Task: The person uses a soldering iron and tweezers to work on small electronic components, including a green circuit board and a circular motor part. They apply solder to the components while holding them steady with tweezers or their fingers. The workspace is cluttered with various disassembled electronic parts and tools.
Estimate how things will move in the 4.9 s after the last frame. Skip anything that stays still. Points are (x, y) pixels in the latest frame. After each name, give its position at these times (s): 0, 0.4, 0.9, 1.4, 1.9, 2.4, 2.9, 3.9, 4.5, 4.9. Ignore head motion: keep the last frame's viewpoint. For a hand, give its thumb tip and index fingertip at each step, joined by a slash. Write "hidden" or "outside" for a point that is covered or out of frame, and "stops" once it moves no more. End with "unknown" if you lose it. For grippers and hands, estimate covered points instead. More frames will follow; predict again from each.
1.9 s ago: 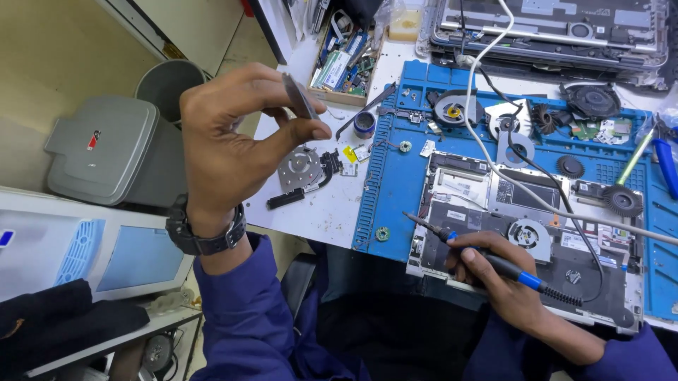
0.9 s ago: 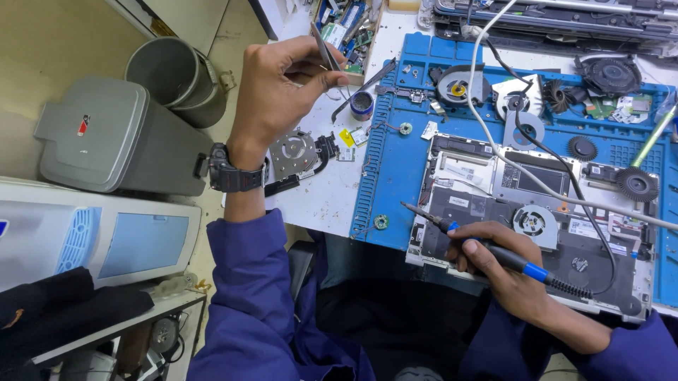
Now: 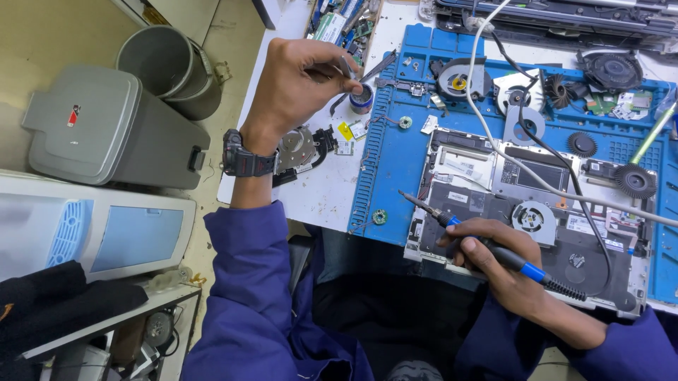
metal tweezers: (347, 72) (346, 76) (343, 77) (322, 75) (330, 133) (338, 200) (348, 278) (338, 179) (343, 177) (342, 175)
blue and black soldering iron: (487, 244) (488, 245) (487, 245) (491, 248) (490, 242) (492, 243) (489, 251) (477, 250) (466, 252) (466, 253)
left hand: (362, 79)/(359, 71) (359, 83)/(357, 72) (357, 83)/(354, 74) (350, 100)/(343, 80) outside (280, 373)/(307, 357) (377, 307)/(384, 276) (355, 192)/(349, 177) (359, 191)/(353, 174) (361, 189)/(352, 174)
right hand: (468, 240)/(450, 231) (468, 240)/(450, 231) (468, 240)/(450, 231) (472, 242)/(452, 231) (475, 238)/(458, 229) (479, 239)/(464, 229) (469, 246)/(451, 239) (455, 253)/(456, 232) (446, 254)/(446, 234) (446, 255)/(447, 235)

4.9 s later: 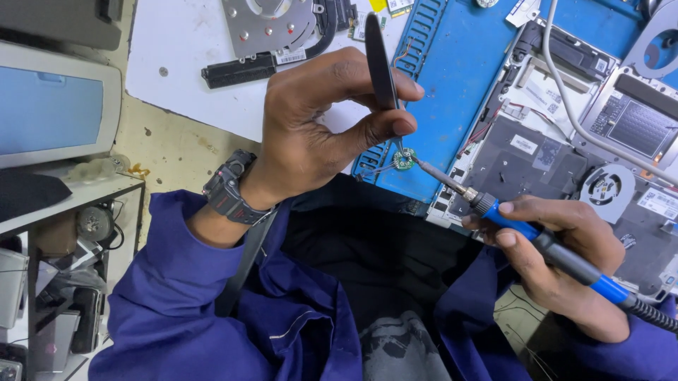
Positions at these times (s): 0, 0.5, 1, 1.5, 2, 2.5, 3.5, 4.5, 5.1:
metal tweezers: (387, 90) (386, 90) (386, 90) (386, 90) (385, 89) (375, 81) (366, 76) outside outside
blue and black soldering iron: (538, 240) (535, 238) (532, 236) (533, 236) (530, 236) (535, 235) (543, 237) (590, 251) (580, 251)
left hand: (416, 124)/(409, 92) (415, 120)/(410, 91) (414, 121)/(409, 91) (413, 120)/(410, 90) (414, 121)/(408, 89) (404, 108)/(401, 78) (392, 100)/(390, 73) outside outside
right hand: (503, 235)/(511, 205) (504, 232)/(508, 205) (499, 232)/(505, 203) (501, 234)/(507, 203) (499, 234)/(502, 204) (502, 233)/(506, 203) (508, 232)/(520, 207) (554, 248)/(544, 214) (548, 249)/(537, 215)

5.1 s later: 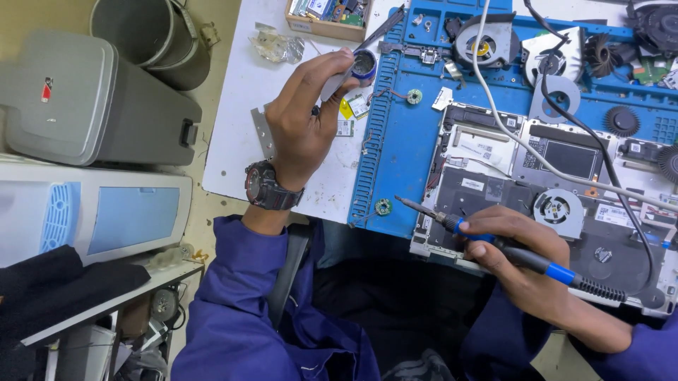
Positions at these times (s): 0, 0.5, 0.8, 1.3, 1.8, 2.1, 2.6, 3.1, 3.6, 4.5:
metal tweezers: (339, 80) (342, 83) (342, 84) (340, 83) (341, 86) (343, 89) (343, 88) (332, 82) (327, 196) (334, 166)
blue and black soldering iron: (498, 247) (498, 247) (498, 247) (498, 246) (498, 246) (498, 246) (497, 245) (500, 245) (499, 244) (484, 246)
left hand: (356, 81)/(348, 61) (359, 82)/(354, 61) (357, 82)/(356, 63) (359, 83)/(353, 67) (361, 84)/(356, 66) (358, 84)/(358, 66) (356, 84)/(359, 67) (351, 83)/(344, 66) (341, 199)/(339, 185) (349, 174)/(347, 159)
right hand: (474, 248)/(464, 226) (476, 250)/(465, 227) (475, 250)/(464, 227) (475, 250)/(464, 227) (476, 249)/(462, 227) (476, 249)/(463, 227) (475, 249)/(463, 227) (477, 250)/(465, 226) (474, 244)/(469, 224) (459, 248)/(457, 227)

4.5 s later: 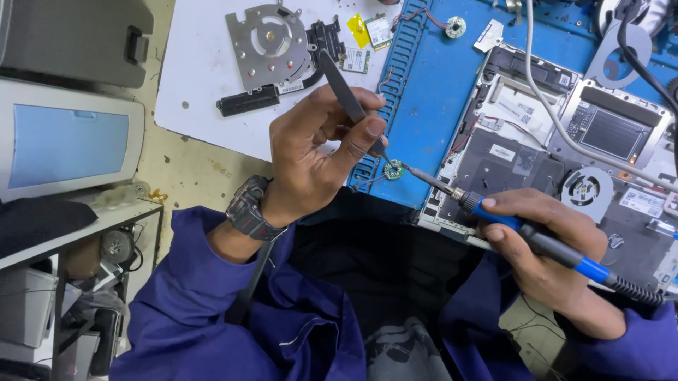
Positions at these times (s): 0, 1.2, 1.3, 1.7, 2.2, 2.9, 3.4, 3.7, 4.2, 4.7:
left hand: (376, 126)/(374, 103) (377, 124)/(376, 106) (378, 124)/(378, 105) (377, 124)/(376, 106) (379, 123)/(377, 106) (378, 124)/(378, 105) (372, 123)/(372, 102) (375, 124)/(374, 102) (377, 129)/(378, 107) (384, 137)/(387, 112)

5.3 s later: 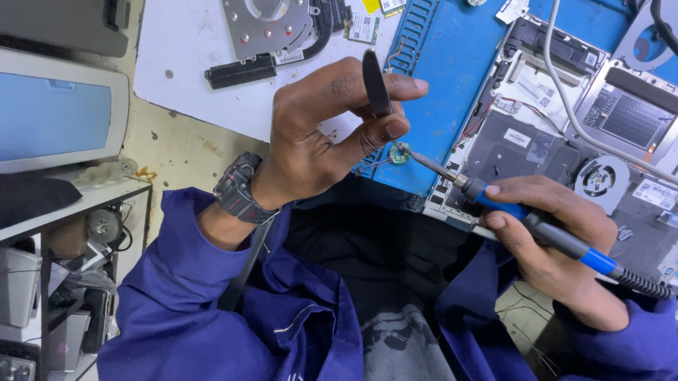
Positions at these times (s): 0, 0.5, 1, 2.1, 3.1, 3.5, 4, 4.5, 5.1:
metal tweezers: (381, 104) (369, 94) (365, 95) (348, 120) (368, 109) (374, 112) (382, 126) stops
blue and black soldering iron: (528, 220) (530, 220) (543, 219) (555, 227) (532, 223) (523, 222) stops
left hand: (407, 128)/(415, 90) (393, 117)/(399, 78) (392, 109)/(390, 86) (378, 132)/(343, 55) (380, 116)/(382, 57) (385, 120)/(388, 69) (389, 131)/(404, 90) (388, 130)/(407, 93) (388, 130)/(408, 99)
right hand: (493, 217)/(494, 194) (496, 218)/(498, 193) (512, 216)/(512, 188) (519, 215)/(547, 194) (490, 219)/(504, 202) (487, 220)/(497, 201) stops

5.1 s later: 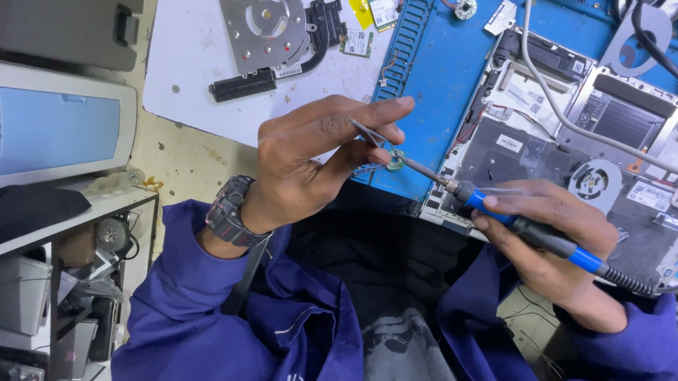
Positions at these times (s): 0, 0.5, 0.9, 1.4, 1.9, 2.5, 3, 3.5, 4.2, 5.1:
metal tweezers: (372, 135) (370, 134) (361, 140) (387, 126) (397, 105) (396, 106) (390, 112) (385, 96) stops
blue and black soldering iron: (514, 221) (514, 219) (530, 220) (533, 220) (532, 221) (539, 224) (537, 226) (540, 225) (544, 227) (533, 228)
left hand: (379, 139)/(394, 110) (378, 136)/(390, 107) (384, 146)/(386, 121) (392, 131)/(398, 136) (389, 116)/(398, 111) (380, 159)/(368, 153) (339, 114)/(345, 118) (330, 120)/(338, 117) (375, 171)/(374, 167) (378, 156)/(385, 158)
right hand: (478, 219)/(488, 201) (477, 218)/(489, 202) (492, 217)/(507, 198) (498, 216)/(515, 198) (497, 216)/(512, 200) (505, 222)/(519, 202) (503, 222)/(518, 204) (504, 223)/(520, 205) (510, 223)/(522, 204) (494, 231)/(503, 202)

